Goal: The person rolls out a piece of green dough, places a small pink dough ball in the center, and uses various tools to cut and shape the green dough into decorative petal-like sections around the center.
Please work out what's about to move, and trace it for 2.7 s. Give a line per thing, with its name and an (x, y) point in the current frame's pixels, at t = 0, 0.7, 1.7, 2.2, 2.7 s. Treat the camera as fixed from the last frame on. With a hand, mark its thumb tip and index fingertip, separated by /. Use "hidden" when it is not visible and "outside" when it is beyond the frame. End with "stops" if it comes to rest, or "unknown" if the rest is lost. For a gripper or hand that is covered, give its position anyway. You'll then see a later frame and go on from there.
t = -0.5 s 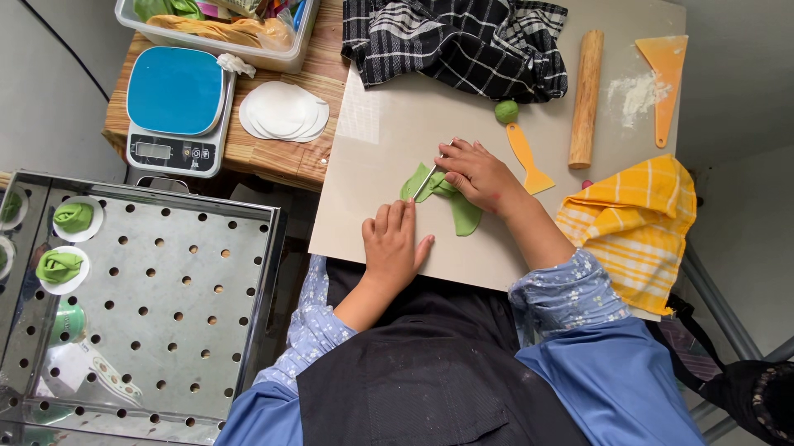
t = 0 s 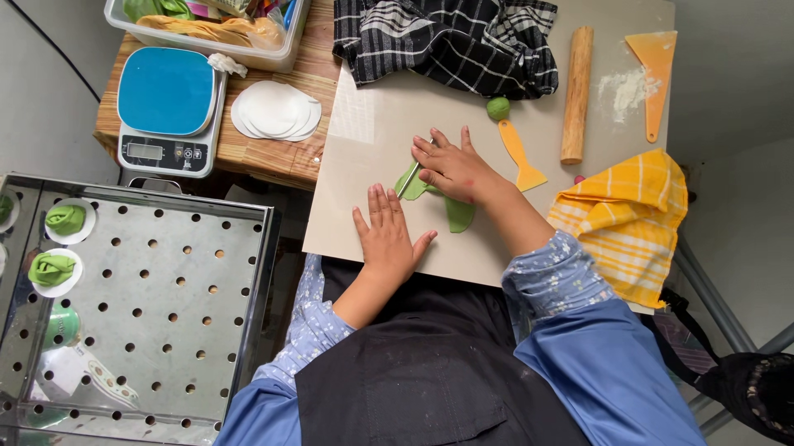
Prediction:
thin metal stick: (414, 172) (406, 168) (403, 152) (438, 146) (470, 159)
left hand: (437, 233)/(391, 193) (432, 228)/(386, 186) (406, 193)/(365, 158) (403, 194)/(371, 155) (445, 227)/(422, 179)
right hand: (417, 173)/(412, 152) (401, 166)/(397, 142) (417, 139)/(416, 136) (474, 150)/(474, 150) (508, 179)/(496, 171)

